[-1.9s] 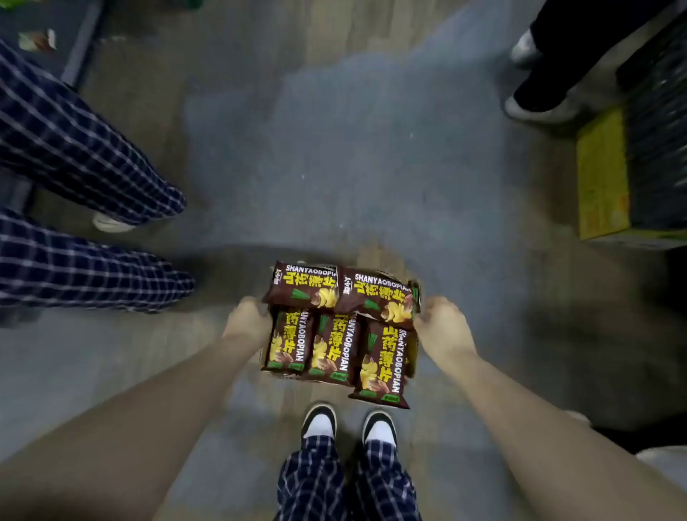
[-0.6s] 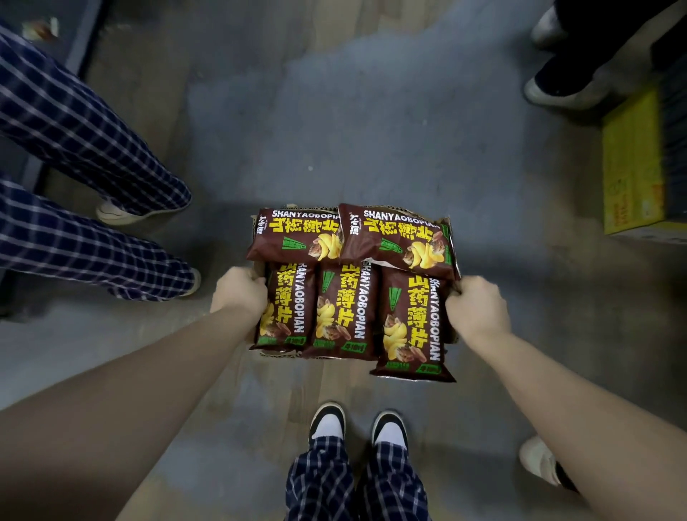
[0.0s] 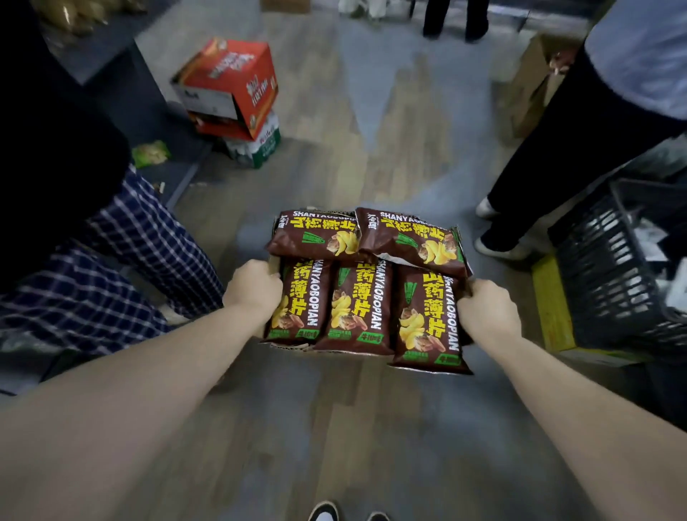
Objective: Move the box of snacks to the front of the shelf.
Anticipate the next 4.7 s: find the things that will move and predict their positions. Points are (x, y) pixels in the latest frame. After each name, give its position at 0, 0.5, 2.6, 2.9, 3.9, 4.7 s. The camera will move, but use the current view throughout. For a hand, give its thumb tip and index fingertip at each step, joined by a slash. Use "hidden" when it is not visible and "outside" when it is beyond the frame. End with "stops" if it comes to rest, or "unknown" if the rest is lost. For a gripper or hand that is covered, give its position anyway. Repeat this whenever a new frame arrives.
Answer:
cardboard snack box: (365, 292) (372, 196) outside outside outside outside
brown snack bag: (315, 234) (310, 96) outside outside outside outside
brown snack bag: (412, 241) (430, 97) outside outside outside outside
brown snack bag: (356, 306) (363, 184) outside outside outside outside
brown snack bag: (428, 319) (448, 190) outside outside outside outside
brown snack bag: (298, 301) (291, 178) outside outside outside outside
left hand: (273, 268)/(274, 284) (257, 145)/(257, 159) outside outside outside outside
right hand: (468, 297)/(463, 300) (498, 163)/(492, 172) outside outside outside outside

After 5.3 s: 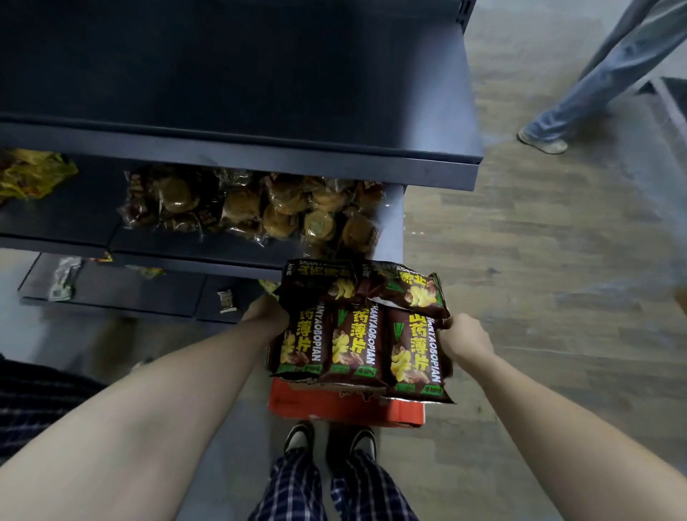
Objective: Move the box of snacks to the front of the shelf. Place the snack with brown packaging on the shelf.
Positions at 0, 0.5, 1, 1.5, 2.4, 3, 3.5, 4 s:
brown snack bag: (322, 281) (328, 284) (330, 284) (325, 283) (329, 279) (383, 251) (391, 355) (388, 280)
brown snack bag: (405, 290) (406, 296) (407, 295) (396, 288) (389, 283) (419, 285) (418, 352) (436, 325)
brown snack bag: (415, 354) (414, 362) (416, 362) (420, 370) stops
brown snack bag: (303, 341) (308, 344) (311, 344) (312, 359) stops
left hand: (283, 306)/(277, 308) (291, 309)/(287, 310) (289, 297)/(271, 290) (358, 306)/(351, 258) (335, 298)/(349, 260) (379, 272)/(380, 236) (413, 337)/(399, 269) (357, 215)/(361, 207)
right hand: (446, 333)/(445, 341) (445, 339)/(444, 346) (451, 328)/(447, 329) (373, 290)/(385, 259) (388, 298)/(386, 265) (417, 235)/(411, 242) (414, 269)/(378, 289) (424, 255)/(377, 284)

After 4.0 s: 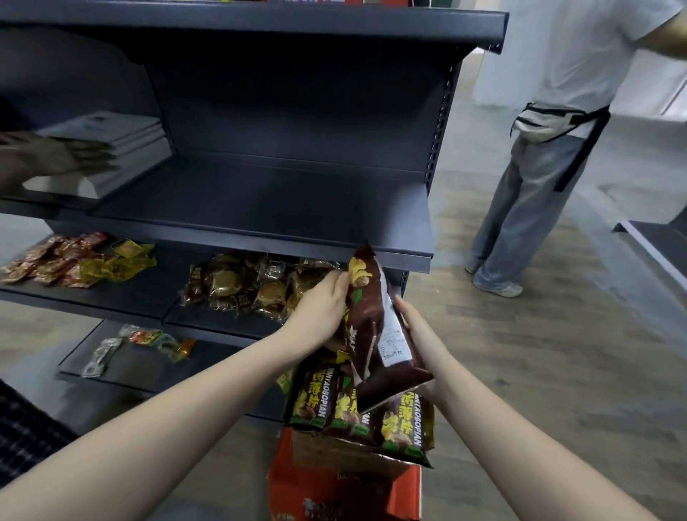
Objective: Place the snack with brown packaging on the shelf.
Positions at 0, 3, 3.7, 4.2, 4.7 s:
brown snack bag: (365, 312) (225, 130) (218, 104) stops
brown snack bag: (397, 346) (264, 175) (226, 145) (227, 148) (229, 142)
left hand: (346, 269)/(351, 270) (244, 163)/(214, 116) (222, 167)/(195, 123) (232, 167)/(208, 133) (235, 167)/(203, 132)
right hand: (387, 298)/(359, 316) (226, 132)/(254, 132) (206, 140)/(234, 126) (213, 151)/(233, 142) (205, 146)/(207, 129)

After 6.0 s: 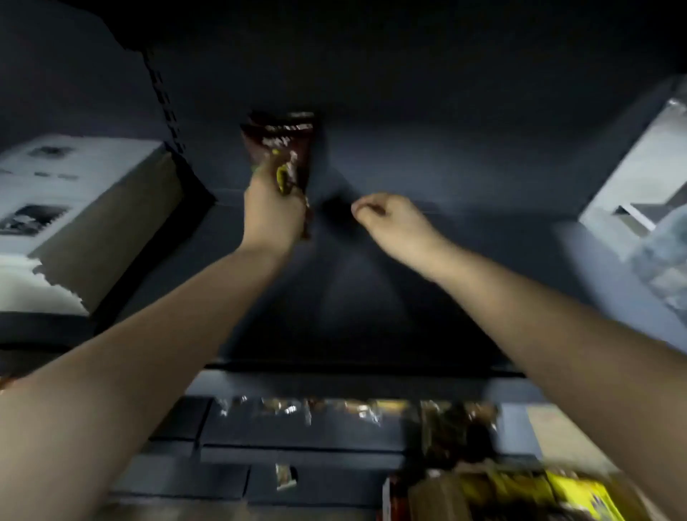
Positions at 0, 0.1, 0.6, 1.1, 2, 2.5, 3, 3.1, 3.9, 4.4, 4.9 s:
brown snack bag: (279, 172) (280, 132) stops
brown snack bag: hidden outside outside outside outside outside outside outside outside (297, 230) (273, 185)
brown snack bag: hidden outside outside outside outside outside outside outside (633, 410) (401, 250) (354, 224)
left hand: (287, 188)/(291, 159) (328, 201)/(337, 172) (608, 436)/(668, 438) outside outside/(531, 510) outside/(616, 514) (680, 478)/(666, 473) outside outside/(673, 253) (295, 174)/(275, 149) (290, 177)/(261, 128)
right hand: (353, 203)/(349, 211) (392, 211)/(384, 219) (684, 412)/(655, 401) outside outside outside outside outside (666, 337)/(607, 289) (386, 178)/(359, 204) (352, 169)/(346, 173)

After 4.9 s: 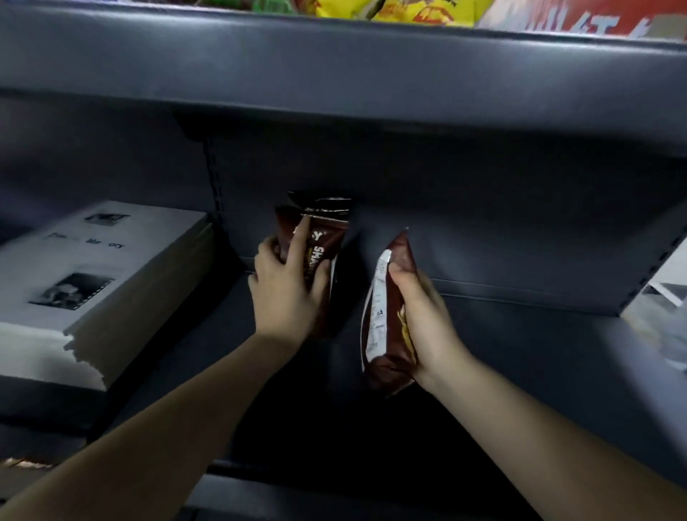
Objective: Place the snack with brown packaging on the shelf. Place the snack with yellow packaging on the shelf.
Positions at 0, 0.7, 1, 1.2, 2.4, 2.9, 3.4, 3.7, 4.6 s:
brown snack bag: (309, 269) (306, 277) (300, 266) (310, 232) stops
brown snack bag: (389, 316) (399, 326) (340, 322) (303, 306) (301, 296) (306, 300) (300, 297) stops
left hand: (326, 261)/(303, 214) (342, 320)/(264, 261) (294, 280)/(272, 263) (237, 261)/(245, 249) (321, 361)/(264, 258) (311, 367)/(281, 278) (295, 344)/(253, 264) (329, 322)/(319, 263) outside
right hand: (391, 262)/(384, 264) (401, 276)/(408, 262) (325, 274)/(372, 245) (282, 264)/(348, 238) (272, 301)/(283, 248) (292, 324)/(323, 254) (313, 322)/(330, 278) (418, 366)/(408, 360) outside

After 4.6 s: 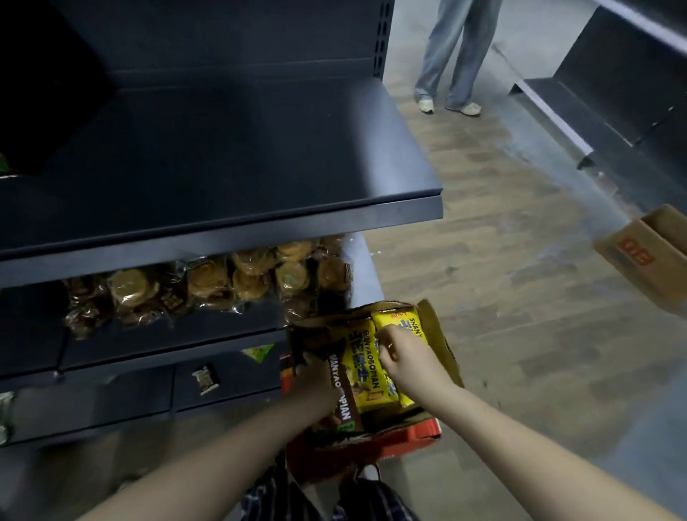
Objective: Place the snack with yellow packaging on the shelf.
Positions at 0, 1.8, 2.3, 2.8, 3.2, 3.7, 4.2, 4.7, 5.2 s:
brown snack bag: (333, 392) (334, 369) (308, 349) (283, 325) (17, 211) outside outside outside outside
yellow snack bag: (367, 365) (367, 360) (364, 365) (356, 309) (199, 214) (71, 167) (50, 161) outside (31, 86)
left hand: (339, 383)/(304, 346) (304, 316)/(308, 312) (328, 280)/(307, 244) (351, 267)/(288, 140) (92, 161)/(6, 43) outside outside (19, 165)/outside (103, 158)/(5, 40)
right hand: (380, 345)/(377, 336) (356, 318)/(357, 313) (345, 338)/(339, 292) (318, 270)/(338, 195) (147, 140)/(169, 137) (17, 88)/(71, 102) (7, 81)/(70, 93) outside outside

